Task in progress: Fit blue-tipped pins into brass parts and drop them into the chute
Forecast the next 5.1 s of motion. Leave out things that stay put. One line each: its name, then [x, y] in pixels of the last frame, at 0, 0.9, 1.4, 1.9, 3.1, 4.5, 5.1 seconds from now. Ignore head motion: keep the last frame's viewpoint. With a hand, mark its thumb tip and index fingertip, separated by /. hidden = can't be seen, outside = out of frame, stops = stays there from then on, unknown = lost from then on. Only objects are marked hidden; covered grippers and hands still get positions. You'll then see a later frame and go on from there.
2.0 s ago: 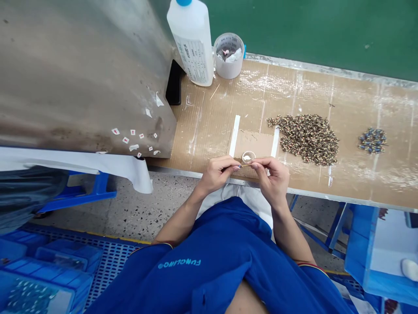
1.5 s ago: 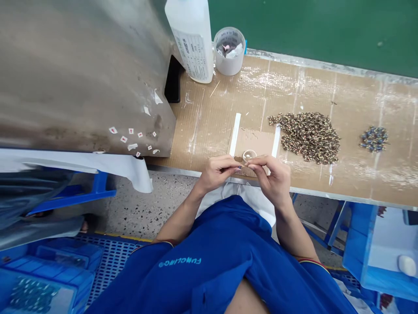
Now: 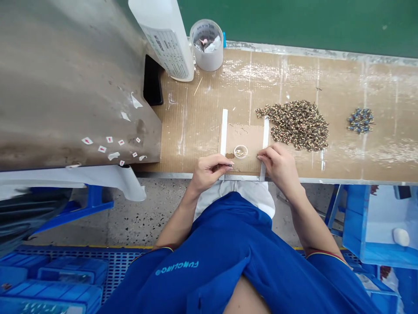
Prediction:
small blue-tipped pin: [233, 167] [239, 172] [239, 173] [238, 173] [245, 173] [246, 177] [245, 181]
small brass part: [257, 156] [242, 169] [241, 172] [241, 173] [248, 171] [250, 176] [248, 179]
left hand: [233, 167]/[233, 168] [238, 171]/[235, 175] [240, 172]/[234, 176] [238, 171]/[233, 177] [245, 173]/[243, 176] [246, 177]/[246, 181] [246, 179]/[243, 185]
right hand: [260, 154]/[257, 158] [243, 169]/[242, 168] [243, 173]/[244, 177] [241, 175]/[243, 178] [247, 172]/[247, 172] [249, 177]/[252, 182] [248, 180]/[252, 186]

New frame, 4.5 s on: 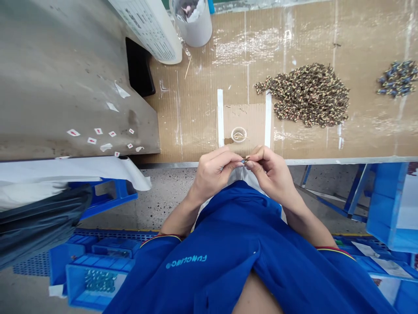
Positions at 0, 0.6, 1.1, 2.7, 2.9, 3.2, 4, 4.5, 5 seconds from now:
small blue-tipped pin: [242, 161] [242, 165] [242, 173] [398, 87] hidden hidden hidden hidden hidden
small brass part: [246, 160] [245, 163] [245, 171] [399, 87] hidden hidden hidden hidden hidden
small blue-tipped pin: hidden hidden hidden hidden hidden hidden [123, 191] [221, 159] [229, 154]
left hand: [243, 160]/[243, 166] [243, 163]/[240, 170] [246, 174]/[241, 177] unknown
right hand: [245, 160]/[250, 166] [244, 164]/[250, 170] [247, 171]/[251, 180] [390, 89]/[392, 90] [404, 98]/[403, 100] [401, 110]/[395, 114] [403, 112]/[400, 125] [303, 131]/[303, 131] [243, 137]/[241, 140]

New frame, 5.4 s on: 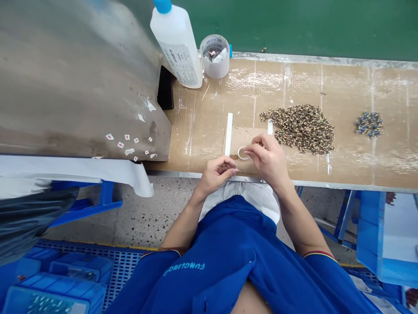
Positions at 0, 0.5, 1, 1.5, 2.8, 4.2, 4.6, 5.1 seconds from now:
thin wooden glue pick: [244, 151] [246, 150] [248, 161] [245, 163] hidden hidden hidden hidden
small brass part: hidden hidden hidden hidden [276, 140] [249, 168] [247, 170] [245, 173]
left hand: [240, 170]/[236, 168] [239, 166]/[237, 165] [241, 167]/[242, 168] [242, 168]/[241, 170] [240, 170]/[239, 170] [244, 172]/[242, 175] [245, 172]/[242, 176] [243, 173]/[240, 178]
right hand: [245, 149]/[244, 155] [247, 148]/[245, 154] [255, 154]/[251, 159] [249, 158]/[246, 163] [278, 145]/[274, 142] [249, 168]/[249, 167] [247, 171]/[247, 170] [245, 174]/[247, 178]

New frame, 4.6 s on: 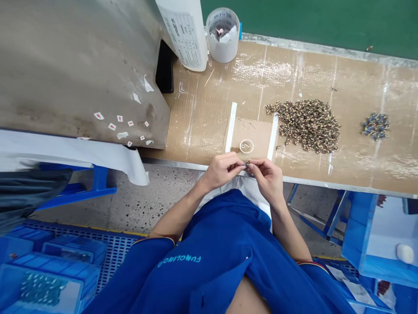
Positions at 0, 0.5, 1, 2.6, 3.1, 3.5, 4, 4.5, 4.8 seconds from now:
small blue-tipped pin: [244, 166] [243, 168] [244, 168] [375, 132] hidden hidden hidden hidden hidden
small brass part: [248, 164] [246, 167] [246, 167] [376, 133] hidden hidden hidden hidden hidden
right hand: [248, 165]/[247, 164] [245, 168]/[247, 173] [245, 167]/[247, 171] [374, 133]/[374, 133] [375, 152]/[367, 151] [375, 152]/[367, 158] [255, 155]/[255, 148] [247, 142]/[243, 147] [248, 142]/[245, 149]

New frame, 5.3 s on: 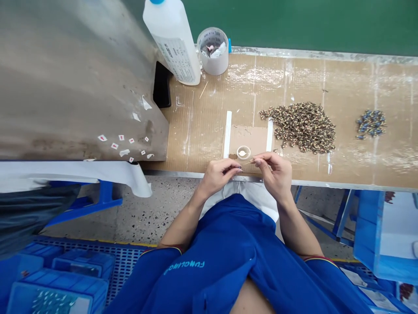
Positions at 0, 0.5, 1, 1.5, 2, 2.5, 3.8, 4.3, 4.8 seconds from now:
thin wooden glue pick: [249, 163] [245, 165] [253, 153] hidden hidden hidden hidden hidden hidden
small brass part: [275, 151] [275, 151] [275, 151] [275, 152] [270, 155] [250, 166] [243, 171] [242, 176] [244, 168]
left hand: [241, 169]/[240, 172] [242, 169]/[240, 172] [241, 170]/[239, 172] [240, 170]/[240, 171] [241, 170]/[240, 171] [242, 170]/[243, 171] [240, 172]/[238, 178] [238, 174]/[238, 180] [243, 169]/[241, 174]
right hand: [254, 158]/[251, 163] [249, 161]/[246, 166] [256, 152]/[251, 156] [278, 154]/[274, 152] [272, 156]/[269, 159] [250, 167]/[245, 165] [241, 173]/[245, 177] [241, 176]/[244, 181] [244, 170]/[244, 173]

